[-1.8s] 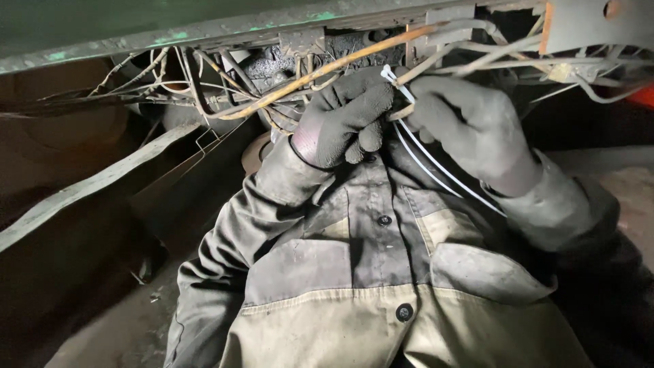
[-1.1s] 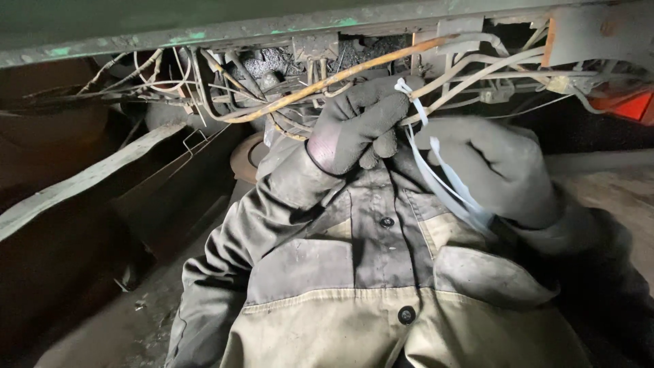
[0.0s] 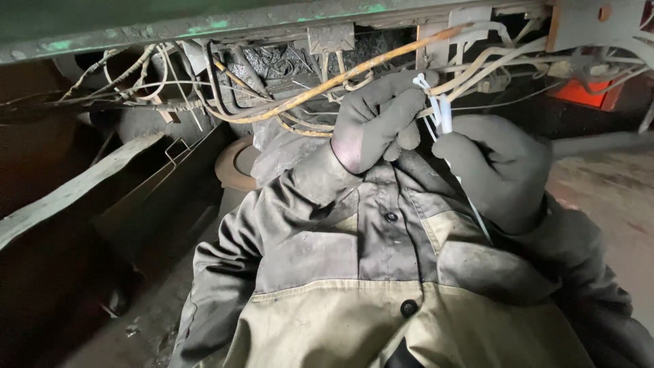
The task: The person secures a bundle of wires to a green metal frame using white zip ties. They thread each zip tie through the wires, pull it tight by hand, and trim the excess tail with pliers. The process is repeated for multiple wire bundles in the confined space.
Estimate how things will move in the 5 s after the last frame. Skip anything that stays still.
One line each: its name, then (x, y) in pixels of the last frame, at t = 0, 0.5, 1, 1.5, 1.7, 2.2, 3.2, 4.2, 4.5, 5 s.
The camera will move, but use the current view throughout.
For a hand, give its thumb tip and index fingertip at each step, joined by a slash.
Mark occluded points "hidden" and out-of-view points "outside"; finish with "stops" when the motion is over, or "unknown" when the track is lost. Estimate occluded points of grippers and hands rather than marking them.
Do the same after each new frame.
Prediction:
white zip ties linked together: (439, 118) (434, 115) (435, 109) (437, 105) (436, 105) (442, 106) (444, 111) (438, 120) (442, 120) (452, 105)
left hand: (413, 96)/(433, 83) (420, 100)/(436, 81) (423, 103)/(435, 84) (427, 102)/(438, 77) (429, 104)/(435, 76) (433, 99)/(441, 79) (435, 99)/(441, 79) (436, 98)/(441, 77) (434, 101)/(439, 82) (431, 103)/(435, 84)
right hand: (446, 141)/(446, 141) (439, 136)/(437, 148) (433, 130)/(428, 134) (444, 120)/(441, 128) (440, 123)/(438, 131) (446, 122)/(444, 135) (447, 124)/(441, 135) (447, 117)/(443, 127) (430, 155)/(448, 125) (440, 113)/(455, 102)

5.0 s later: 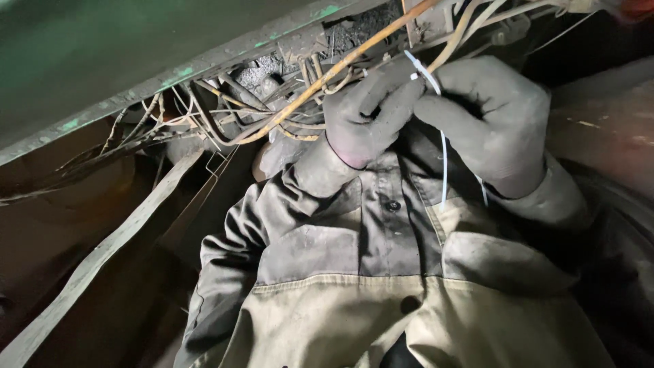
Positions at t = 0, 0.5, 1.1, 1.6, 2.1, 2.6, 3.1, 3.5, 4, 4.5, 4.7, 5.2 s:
white zip ties linked together: (434, 90) (428, 108) (425, 100) (435, 87) (437, 87) (436, 87) (434, 84) (435, 81) (433, 83) (431, 80) (426, 75) (424, 64)
left hand: (414, 90)/(413, 71) (410, 85)/(411, 65) (412, 81)/(414, 61) (421, 84)/(424, 64) (421, 85)/(426, 62) (422, 83)/(427, 65) (422, 83)/(425, 62) (423, 84)/(425, 66) (421, 83)/(422, 67) (418, 85)/(423, 63) (419, 85)/(422, 61) (417, 92)/(418, 66)
right hand: (422, 102)/(435, 88) (462, 168)/(435, 163) (413, 155)/(429, 145) (445, 115)/(448, 116) (451, 112)/(458, 122) (448, 114)/(452, 125) (447, 108)/(452, 119) (453, 101)/(454, 116) (450, 108)/(454, 119) (451, 98)/(456, 113) (440, 94)/(440, 98) (432, 78)/(433, 83)

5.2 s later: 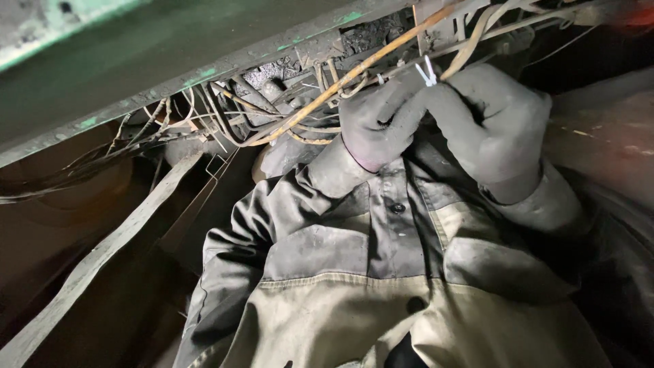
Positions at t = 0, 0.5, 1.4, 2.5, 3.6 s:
white zip ties linked together: (429, 75) (427, 103) (433, 117) (465, 168) hidden
left hand: (421, 101)/(422, 76) (415, 88)/(420, 66) (418, 97)/(416, 78) (407, 111)/(404, 83) (406, 104)/(412, 66)
right hand: (436, 88)/(437, 93) (438, 74)/(429, 67) (425, 78)/(425, 78) (396, 116)/(399, 106) (355, 203)/(353, 201)

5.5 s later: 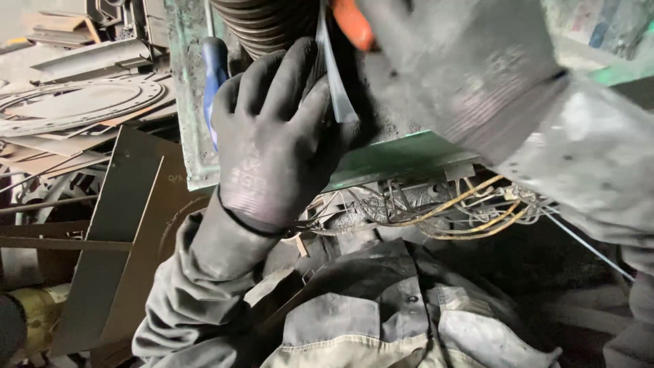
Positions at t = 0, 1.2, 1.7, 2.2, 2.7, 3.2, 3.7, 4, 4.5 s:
orange-handled cutting pliers: hidden (551, 237) (519, 262) (574, 223) (557, 221) (545, 224) (549, 229) (555, 219) (539, 241)
left hand: (348, 121)/(335, 68) (449, 290)/(454, 223) (574, 256)/(578, 218) (508, 189)/(518, 168) (530, 167)/(533, 178) (528, 172)/(530, 179) (520, 169)/(519, 178) (523, 177)/(524, 177) (513, 173)/(514, 176)

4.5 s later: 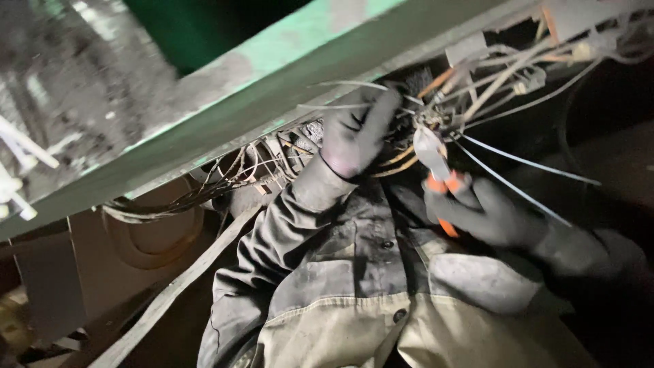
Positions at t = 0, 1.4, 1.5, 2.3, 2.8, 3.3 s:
white zip ties linked together: (506, 166) (485, 169) (495, 164) (448, 162) stops
orange-handled cutting pliers: (439, 176) (508, 152) (512, 142) (494, 133) (495, 132) (489, 138)
left hand: (395, 105)/(399, 107) (444, 158)/(460, 161) (449, 152)/(468, 150) (446, 153)/(455, 160) (445, 155)/(448, 166) (445, 165)/(453, 172)
right hand: (442, 207)/(440, 204) (515, 174)/(504, 159) (523, 165)/(507, 151) (511, 154)/(491, 140) (510, 154)/(491, 136) (505, 156)/(480, 135)

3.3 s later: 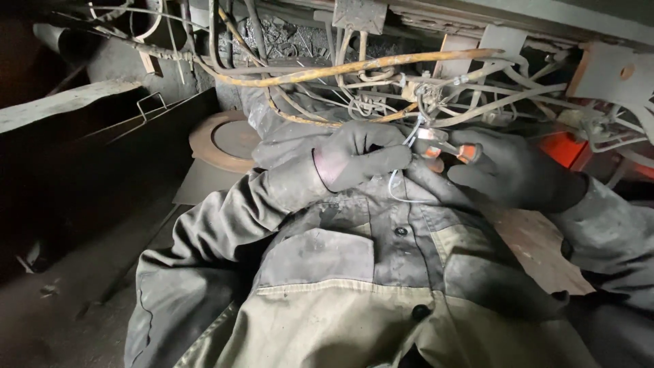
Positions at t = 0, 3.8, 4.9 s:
left hand: (405, 159)/(406, 170) (296, 236)/(348, 77) (508, 122)/(530, 107)

